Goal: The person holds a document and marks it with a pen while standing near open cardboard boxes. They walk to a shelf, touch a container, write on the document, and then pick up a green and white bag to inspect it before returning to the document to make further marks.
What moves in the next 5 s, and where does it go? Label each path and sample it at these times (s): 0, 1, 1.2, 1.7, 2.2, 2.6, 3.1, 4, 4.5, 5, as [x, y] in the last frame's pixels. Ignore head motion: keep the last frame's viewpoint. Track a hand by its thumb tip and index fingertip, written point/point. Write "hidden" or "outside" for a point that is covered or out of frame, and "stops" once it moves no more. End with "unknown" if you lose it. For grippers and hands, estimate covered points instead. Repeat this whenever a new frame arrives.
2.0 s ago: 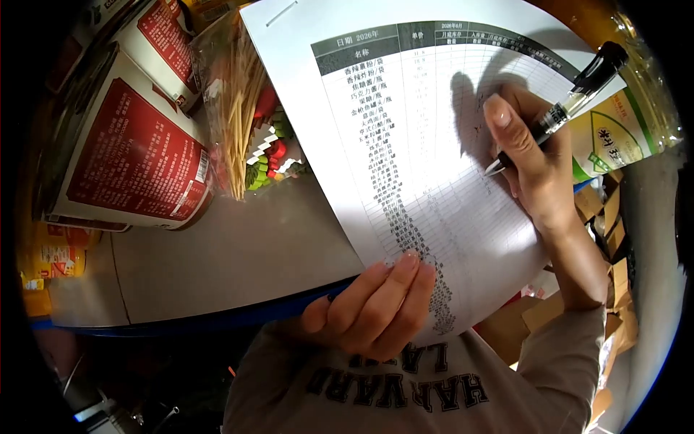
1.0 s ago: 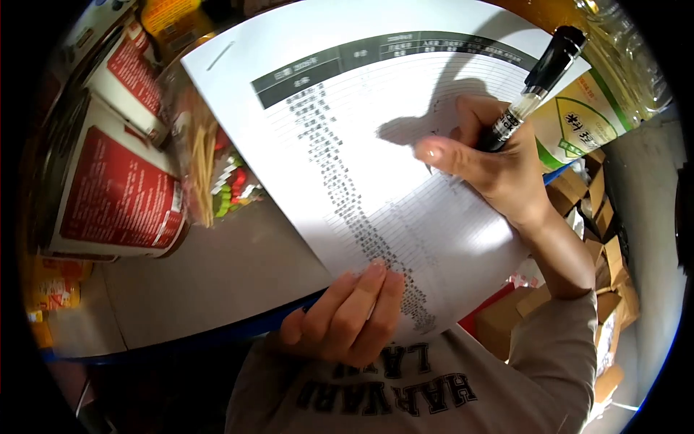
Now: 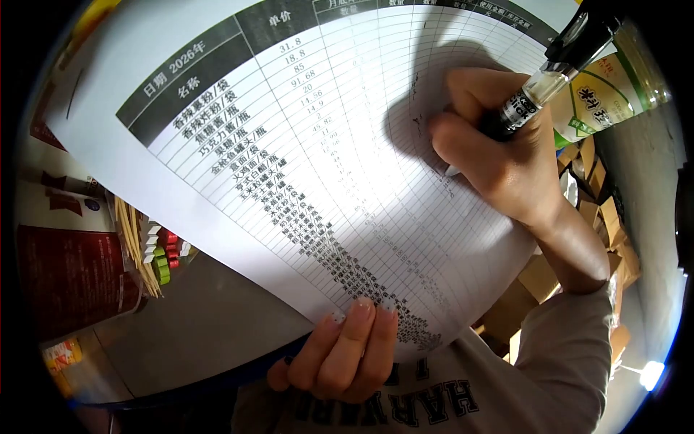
stapled white inventory document: [374, 184] [380, 177] [383, 168] [412, 200] [435, 191] [438, 202] [443, 179] [336, 300] [373, 416] [448, 423]
black and clear pen: [528, 100] [533, 86] [558, 89] [593, 211] [577, 190] [576, 192] [568, 193] [443, 202] [452, 275] [455, 347]
left hand: [392, 323]/[384, 318] [398, 321]/[390, 308] [393, 317]/[388, 310] [363, 331]/[366, 326] [381, 306]/[388, 313] [385, 312]/[391, 317] [376, 309]/[382, 317] [387, 417]/[373, 391] outside/[461, 426] [496, 426]/[485, 420]
right hand: [442, 128]/[493, 144] [460, 100]/[505, 125] [512, 69]/[506, 122] [571, 199]/[547, 188] [529, 184]/[516, 175] [531, 176]/[519, 182] [518, 175]/[529, 194] [401, 232]/[391, 224] [372, 292]/[351, 272] [437, 375]/[424, 366]

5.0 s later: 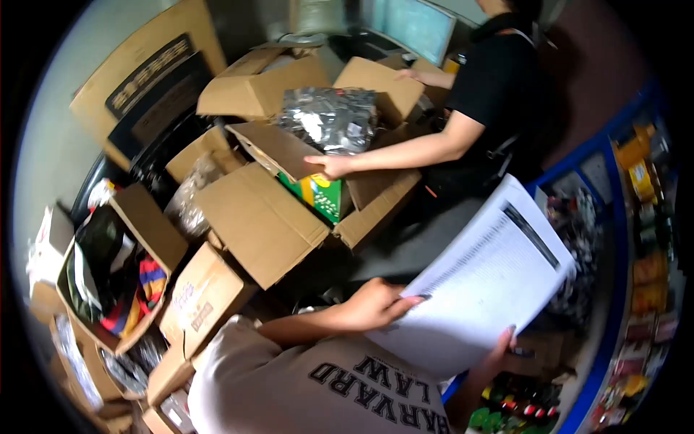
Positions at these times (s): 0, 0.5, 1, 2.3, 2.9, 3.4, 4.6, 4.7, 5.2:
stapled white inventory document: [472, 293] [360, 200] [406, 327] [480, 433] [492, 421] [514, 352] [564, 329] [566, 331] [573, 331]
black and clear pen: [518, 352] [448, 354] [497, 374] [532, 376] [539, 388] [543, 395] hidden hidden hidden
left hand: [417, 303]/[413, 302] [312, 246]/[320, 253] [353, 337]/[343, 341] [418, 384]/[413, 378] [460, 377]/[454, 370] [490, 339]/[488, 339] [535, 352]/[526, 354] [536, 352]/[529, 353] [544, 351]/[537, 352]
right hand: [507, 330]/[503, 328] [446, 352]/[445, 346] [486, 367]/[486, 360] [525, 405]/[528, 398] [534, 397]/[534, 382] [547, 384]/[540, 376] [534, 385]/[533, 373] stops

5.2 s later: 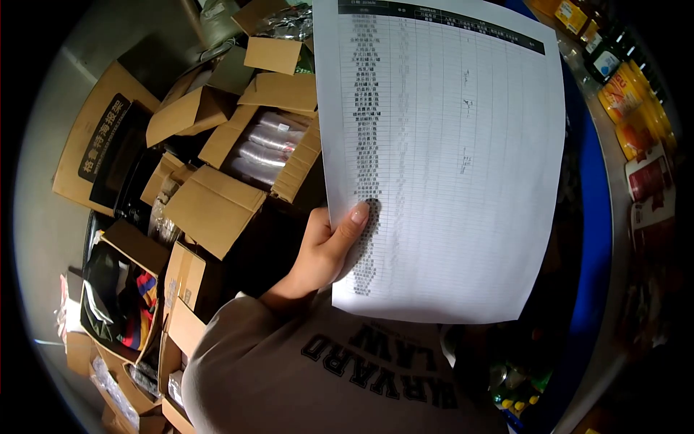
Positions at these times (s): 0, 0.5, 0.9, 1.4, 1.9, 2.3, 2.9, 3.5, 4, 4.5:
stapled white inventory document: [442, 168] [445, 166] [448, 177] [441, 195] [427, 202] [428, 207] [391, 201] [268, 165] [194, 173] [196, 120]
black and clear pen: hidden hidden hidden hidden hidden hidden hidden [377, 340] [356, 328] [279, 254]
left hand: [360, 209]/[380, 220] [361, 208]/[383, 220] [355, 217]/[383, 223] [344, 235]/[373, 244] [332, 252]/[358, 260] [335, 255]/[357, 265] [308, 254]/[331, 260] [218, 226]/[230, 224] [186, 232]/[186, 220] [185, 154]/[192, 157]
right hand: [505, 284]/[500, 268] [500, 280]/[495, 264] [498, 285]/[494, 268] [504, 285]/[504, 267] [499, 220]/[499, 190] [433, 283]/[434, 255] [396, 313]/[398, 287] [377, 336]/[366, 329] [357, 329]/[344, 323] [278, 258]/[278, 253]

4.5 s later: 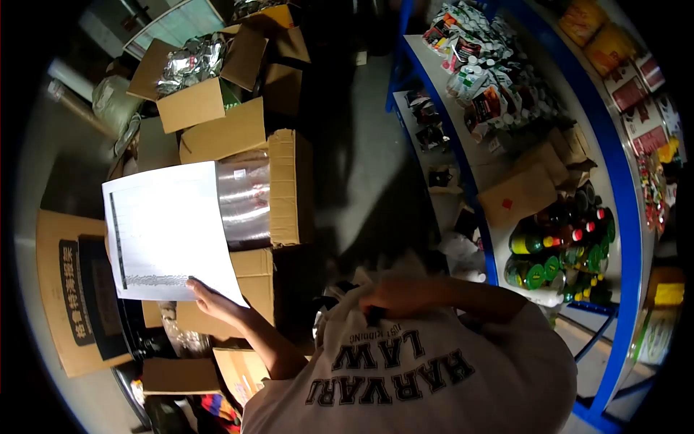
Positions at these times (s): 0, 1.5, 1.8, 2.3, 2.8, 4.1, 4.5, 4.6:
stapled white inventory document: [171, 233] [119, 206] [141, 188] [141, 201] [158, 195] [278, 161] [262, 144] [264, 141]
black and clear pen: [373, 316] [256, 305] [266, 311] hidden hidden [418, 257] [395, 258] [392, 259]
left hand: [189, 281]/[195, 276] [128, 242]/[135, 236] [140, 235]/[147, 227] [141, 245]/[156, 239] [162, 247]/[176, 238] [277, 228]/[283, 221] [255, 209]/[275, 215] [253, 206]/[271, 211]
right hand: [377, 320]/[370, 315] [257, 317]/[258, 308] [267, 320]/[266, 311] [268, 324]/[260, 315] [311, 320]/[301, 311] [424, 261]/[418, 261] [398, 269]/[394, 262] [395, 269]/[387, 262]

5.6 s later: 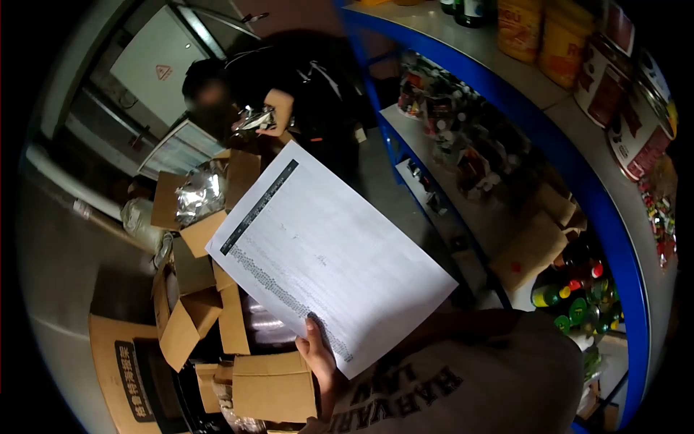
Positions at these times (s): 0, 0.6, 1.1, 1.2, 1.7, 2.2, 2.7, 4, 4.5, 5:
stapled white inventory document: [329, 264] [389, 266] [349, 275] [349, 279] [315, 283] [328, 296] [324, 305] hidden outside outside
black and clear pen: hidden hidden [377, 385] [380, 384] [360, 373] [375, 366] hidden hidden hidden hidden
left hand: [307, 322]/[312, 319] [346, 292]/[349, 290] [309, 294]/[317, 284] [304, 297]/[312, 287] [281, 301]/[289, 293] [291, 311]/[301, 302] [274, 323]/[283, 317] outside outside outside/[376, 433]
right hand: [387, 364]/[376, 351] [365, 353]/[367, 332] [371, 381]/[378, 377] [372, 379]/[382, 375] [328, 381]/[352, 370] [344, 381]/[357, 373] [377, 391]/[367, 383] outside outside outside

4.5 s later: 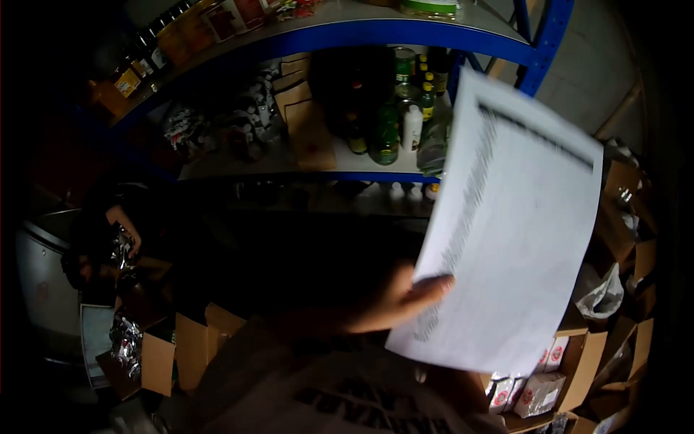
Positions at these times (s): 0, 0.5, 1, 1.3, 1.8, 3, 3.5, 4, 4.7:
stapled white inventory document: [504, 233] [381, 271] [333, 274] [339, 274] [372, 294] [346, 263] [368, 215] [373, 209] hidden
black and clear pen: hidden hidden [428, 259] [417, 266] [393, 298] [309, 266] [338, 218] [346, 215] hidden
green and white matcha bag: [449, 147] [449, 147] [449, 147] [449, 147] [449, 147] [449, 147] [444, 143] [457, 135] [255, 203]
left hand: [438, 295]/[438, 285] [342, 299]/[344, 305] [300, 303]/[306, 308] [304, 304]/[314, 309] [338, 313]/[343, 309] [311, 254]/[316, 257] [342, 206]/[343, 209] [349, 208]/[356, 204] [208, 235]/[215, 234]
right hand: [455, 285]/[439, 286] [445, 291]/[432, 288] [417, 265]/[416, 259] [430, 268]/[427, 255] [413, 295]/[407, 283] [360, 219]/[361, 219] [437, 134]/[446, 136] [459, 140]/[461, 148] [277, 240]/[277, 223]

